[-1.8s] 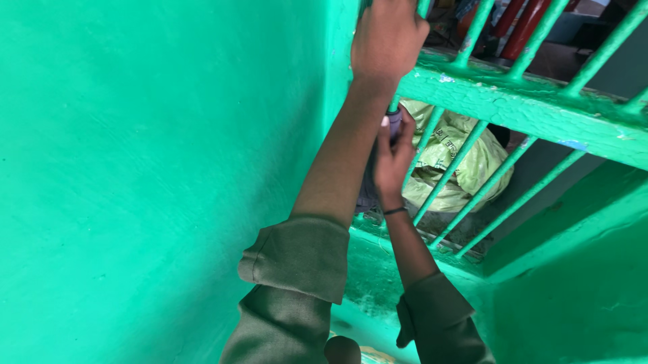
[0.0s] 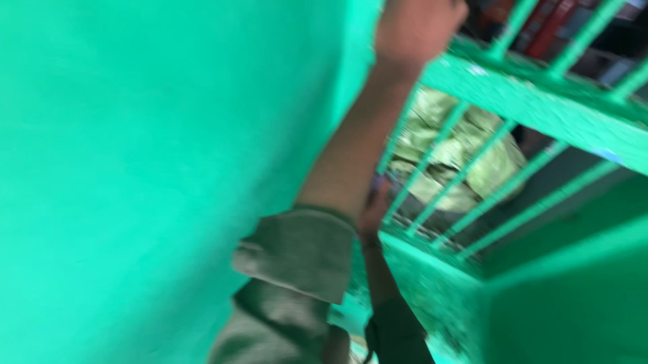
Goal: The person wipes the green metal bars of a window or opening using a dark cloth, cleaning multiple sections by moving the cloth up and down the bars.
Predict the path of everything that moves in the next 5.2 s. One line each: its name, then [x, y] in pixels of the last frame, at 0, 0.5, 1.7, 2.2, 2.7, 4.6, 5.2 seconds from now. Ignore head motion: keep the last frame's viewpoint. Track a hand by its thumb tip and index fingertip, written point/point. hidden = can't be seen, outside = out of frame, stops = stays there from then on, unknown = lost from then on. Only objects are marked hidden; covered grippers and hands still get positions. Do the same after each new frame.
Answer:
purple-grey cloth: [375, 192] [367, 156] [365, 161] [371, 194] [424, 150] [410, 230] [505, 183]
left hand: [447, 6]/outside outside [424, 7]/outside [428, 12]/outside [432, 4]/outside unknown
right hand: [363, 178]/[376, 169] [378, 139]/[389, 132] [376, 140]/[380, 142] [385, 187]/[382, 186] [446, 128]/[457, 120] [421, 217]/[436, 214] [513, 179]/[543, 177]

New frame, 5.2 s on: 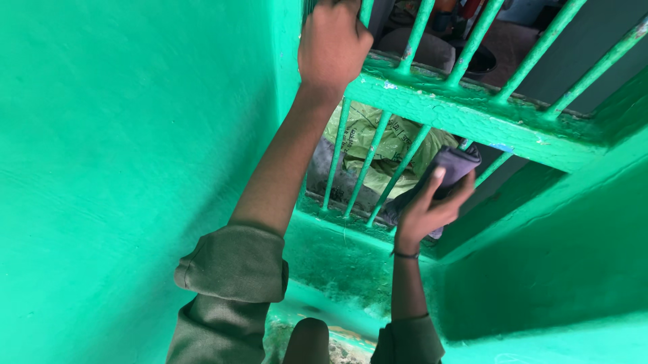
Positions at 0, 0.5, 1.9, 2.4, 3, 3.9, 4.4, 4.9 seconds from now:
purple-grey cloth: [437, 177] [439, 173] [486, 177] [434, 226] [628, 83] [577, 77] [598, 63] [605, 52]
left hand: [351, 21]/[356, 5] [347, 26]/[352, 8] [355, 22]/[361, 8] [350, 21]/[356, 10] [354, 20]/[359, 9] [353, 25]/[356, 17] stops
right hand: [442, 173]/[469, 168] [452, 160]/[481, 153] [495, 175]/[510, 170] [441, 219]/[464, 215] outside outside outside outside

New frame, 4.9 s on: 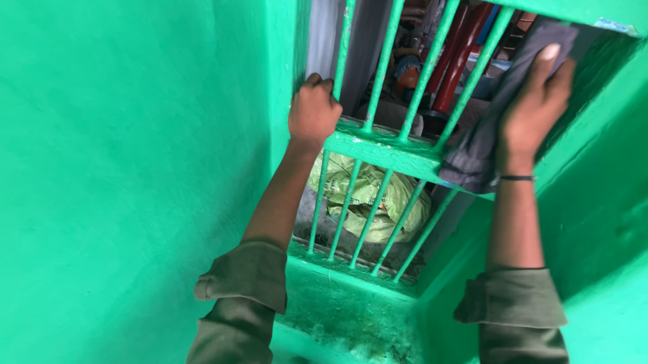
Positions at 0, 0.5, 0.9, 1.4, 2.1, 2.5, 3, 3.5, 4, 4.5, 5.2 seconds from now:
purple-grey cloth: [498, 111] [482, 140] [490, 133] [447, 129] [447, 126] [447, 127] [440, 122] [454, 94] [455, 115] [413, 94] [408, 91]
right hand: [551, 57]/[538, 75] [510, 105]/[515, 107] [518, 105]/[525, 94] [467, 84]/[474, 90] [467, 96]/[477, 100] [463, 93]/[483, 89] [461, 90]/[473, 91] [491, 43]/[492, 51] [472, 89]/[494, 74] [435, 44]/[445, 54] [436, 37]/[448, 43]

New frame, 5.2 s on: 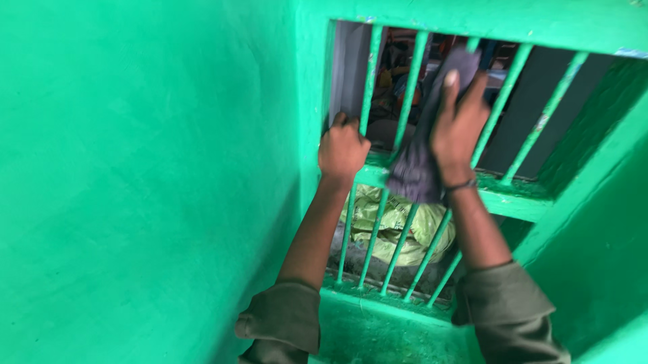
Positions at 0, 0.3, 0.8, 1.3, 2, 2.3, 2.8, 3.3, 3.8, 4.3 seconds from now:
purple-grey cloth: [427, 126] [430, 119] [426, 155] [399, 164] [394, 110] [387, 140] [403, 163] [356, 110] [356, 116] [363, 137]
left hand: [355, 135]/[356, 129] [357, 132]/[357, 125] [359, 132]/[359, 125] [358, 134]/[359, 127] [360, 133]/[357, 126] [356, 133]/[356, 126] [354, 127]/[355, 120] [347, 124]/[347, 121] [348, 124]/[349, 118] [346, 130]/[352, 117]
right hand: [452, 78]/[464, 81] [460, 68]/[470, 68] [448, 126]/[461, 124] [394, 131]/[419, 117] [413, 58]/[423, 48] [397, 99]/[416, 94] [411, 119]/[427, 123] [364, 54]/[376, 55] [365, 72]/[369, 75] [358, 100]/[377, 93]

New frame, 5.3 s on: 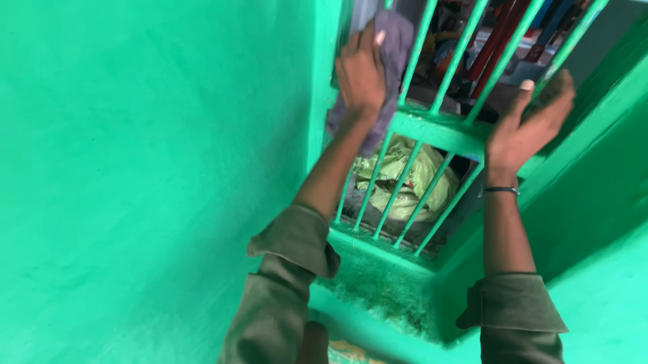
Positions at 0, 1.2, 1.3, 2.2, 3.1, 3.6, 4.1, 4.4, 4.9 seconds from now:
purple-grey cloth: [385, 81] [382, 61] [383, 64] [371, 111] [374, 105] [414, 92] [425, 65] [426, 66] [399, 105]
left hand: [379, 37]/[372, 19] outside/[374, 0] outside/[375, 1] [375, 76]/[356, 64] [380, 63]/[362, 63] [414, 47]/[395, 26] outside outside [408, 81]/[392, 74]
right hand: [529, 87]/[565, 74] [502, 88]/[513, 107] [502, 86]/[513, 106] [507, 84]/[526, 91] [540, 89]/[518, 106] [539, 81]/[516, 98] [539, 83]/[520, 99] [540, 82]/[521, 99] [536, 85]/[516, 100]

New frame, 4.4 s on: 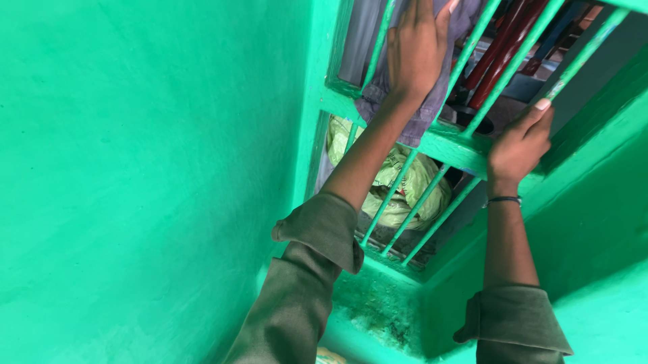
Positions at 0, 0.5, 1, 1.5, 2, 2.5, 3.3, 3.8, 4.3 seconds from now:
purple-grey cloth: [430, 79] [400, 116] [460, 96] [473, 72] [478, 77] [434, 131] [513, 118] [477, 134] [540, 95]
left hand: [450, 7]/outside [411, 92]/[395, 84] [483, 54]/[454, 27] [513, 10]/[483, 3] [502, 26]/[472, 18] [450, 103]/[430, 84] [554, 41]/[539, 47] [498, 100]/[479, 82] [571, 58]/[561, 33]
right hand: [545, 103]/[524, 119] [540, 106]/[519, 120] [543, 104]/[521, 119] [543, 105]/[524, 118] [546, 105]/[523, 118] [536, 105]/[512, 121] [554, 112]/[538, 99] [538, 120]/[521, 134] [473, 172]/[511, 158]

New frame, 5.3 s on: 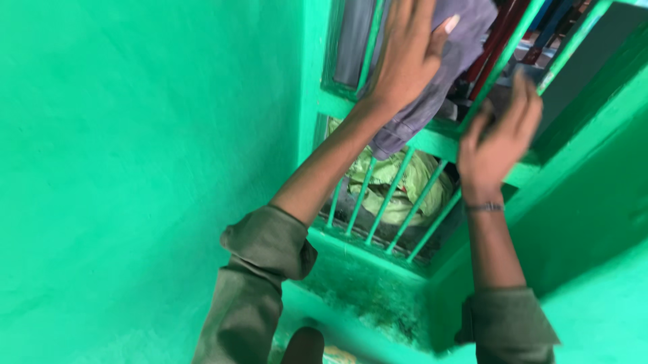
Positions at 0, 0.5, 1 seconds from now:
purple-grey cloth: [437, 71] [423, 51] [422, 64]
left hand: [449, 24]/outside [437, 18]/outside [422, 19]/outside
right hand: [490, 113]/[519, 82] [495, 49]/[498, 57] [495, 51]/[499, 55]

